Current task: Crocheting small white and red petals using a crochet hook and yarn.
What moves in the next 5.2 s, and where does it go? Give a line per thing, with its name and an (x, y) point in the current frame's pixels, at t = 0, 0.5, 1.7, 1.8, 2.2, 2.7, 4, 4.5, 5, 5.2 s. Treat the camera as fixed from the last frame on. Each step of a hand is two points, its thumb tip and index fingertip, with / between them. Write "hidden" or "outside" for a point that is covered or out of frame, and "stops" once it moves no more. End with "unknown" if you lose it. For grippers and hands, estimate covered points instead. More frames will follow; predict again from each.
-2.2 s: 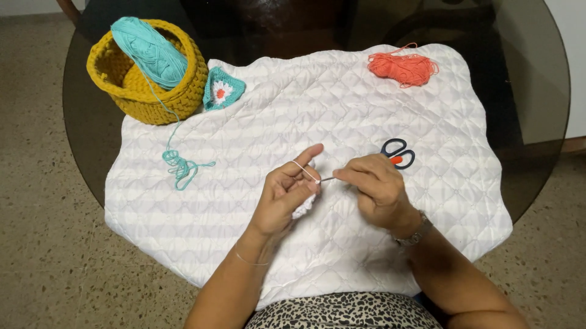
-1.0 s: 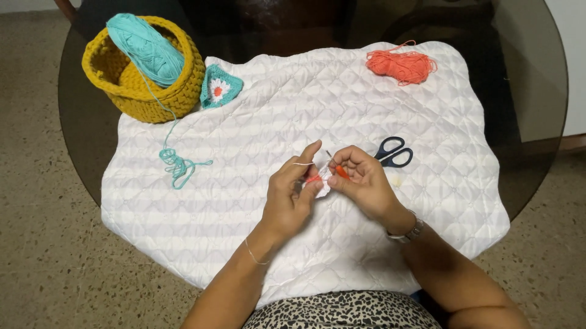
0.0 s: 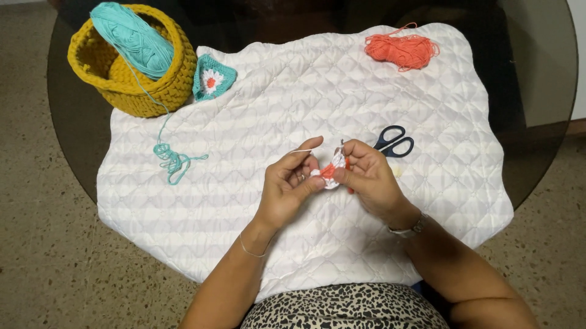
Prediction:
crochet hook with orange handle: (347, 166) (349, 168) (361, 166) (372, 168) (475, 194) hidden (370, 118) (343, 165) (330, 157) (331, 154)
white and red crochet flower in progress: (330, 174) (331, 174) (338, 175) (347, 171) (546, 215) (442, 186) (350, 131) (329, 181) (315, 161) (311, 162)
small white yarn ball: hidden hidden (301, 159) (301, 159) (286, 116) hidden hidden (262, 87) stops
left hand: (327, 181)/(320, 144) (332, 184)/(320, 155) (333, 184)/(337, 183) (337, 190)/(341, 187) (294, 124)/(298, 127) unknown
right hand: (332, 169)/(337, 159) (332, 170)/(333, 167) (335, 168)/(345, 165) (343, 163)/(352, 161) (540, 228)/(558, 206) (437, 183)/(451, 174) (336, 129)/(345, 116) (317, 185)/(317, 169) (312, 165)/(316, 147) (319, 161)/(321, 143)

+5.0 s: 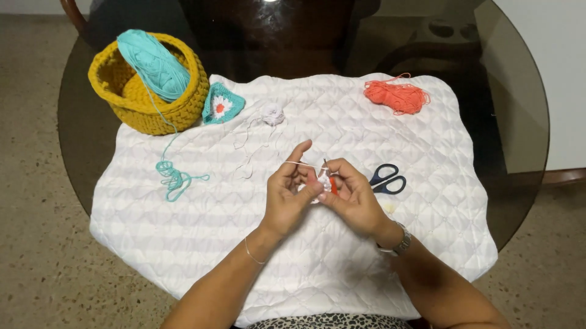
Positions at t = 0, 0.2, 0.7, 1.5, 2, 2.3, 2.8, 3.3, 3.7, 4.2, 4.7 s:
crochet hook with orange handle: (332, 185) (333, 182) (335, 178) (341, 177) (341, 176) (356, 174) (356, 179) (355, 178) (355, 177) (348, 185) (353, 178)
white and red crochet flower in progress: (318, 187) (314, 187) (306, 184) (318, 183) (318, 185) (311, 183) (308, 178) (307, 179) (306, 179) (310, 182) (304, 179)
left hand: (326, 187)/(306, 143) (323, 180)/(296, 134) (316, 181)/(309, 147) (322, 185)/(317, 156) (321, 184)/(319, 165) (314, 179)/(314, 156) (315, 178)/(313, 155) (311, 176)/(307, 149) (310, 174)/(305, 148) (317, 181)/(306, 147) (306, 177)/(303, 148)
right hand: (315, 191)/(320, 174) (321, 188)/(324, 170) (331, 183)/(325, 167) (328, 180)/(333, 168) (332, 182)/(331, 165) (351, 174)/(325, 174) (342, 180)/(321, 172) (347, 174)/(322, 171) (346, 175)/(320, 174) (335, 182)/(316, 179) (342, 180)/(317, 174)

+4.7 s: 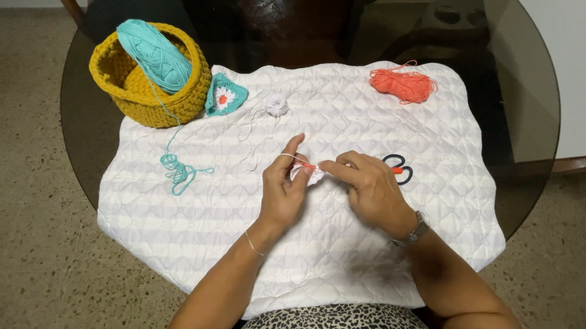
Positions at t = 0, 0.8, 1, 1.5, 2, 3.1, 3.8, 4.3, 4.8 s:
crochet hook with orange handle: (357, 169) (328, 181) (354, 164) (339, 175) (339, 177) (352, 166) (334, 173) (337, 179) (356, 164)
white and red crochet flower in progress: (308, 173) (312, 176) (306, 177) (306, 181) (308, 180) (304, 180) (317, 179) (319, 181) (314, 180)
left hand: (309, 170)/(306, 141) (321, 174)/(317, 150) (319, 175)/(316, 163) (316, 174)/(318, 146) (318, 175)/(304, 131) (314, 172)/(308, 141) (323, 178)/(319, 143) (327, 181)/(320, 142) (320, 177)/(317, 149)
right hand: (346, 172)/(321, 167) (323, 181)/(323, 167) (343, 166)/(328, 165) (332, 177)/(322, 166) (333, 177)/(326, 172) (339, 167)/(329, 170) (326, 175)/(322, 167) (334, 176)/(328, 160) (351, 167)/(328, 170)

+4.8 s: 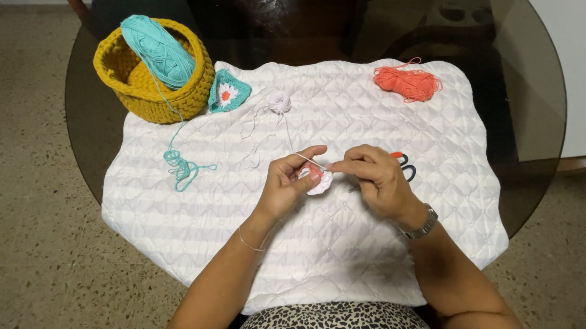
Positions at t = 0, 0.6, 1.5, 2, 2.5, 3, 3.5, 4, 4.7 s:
crochet hook with orange handle: (359, 163) (369, 163) (348, 171) (344, 173) (334, 173) (362, 160) (337, 175) (335, 177) (359, 163)
left hand: (322, 175)/(320, 146) (322, 171)/(323, 148) (321, 171)/(311, 138) (323, 172)/(326, 148) (327, 172)/(325, 141) (320, 170)/(317, 141) (322, 175)/(319, 142) (326, 173)/(319, 139) (316, 170)/(310, 140)
right hand: (354, 166)/(331, 168) (358, 169)/(331, 173) (338, 174)/(324, 166) (342, 175)/(327, 165) (331, 175)/(321, 163) (359, 162)/(336, 163) (333, 179)/(325, 163) (331, 176)/(329, 164) (345, 165)/(334, 169)

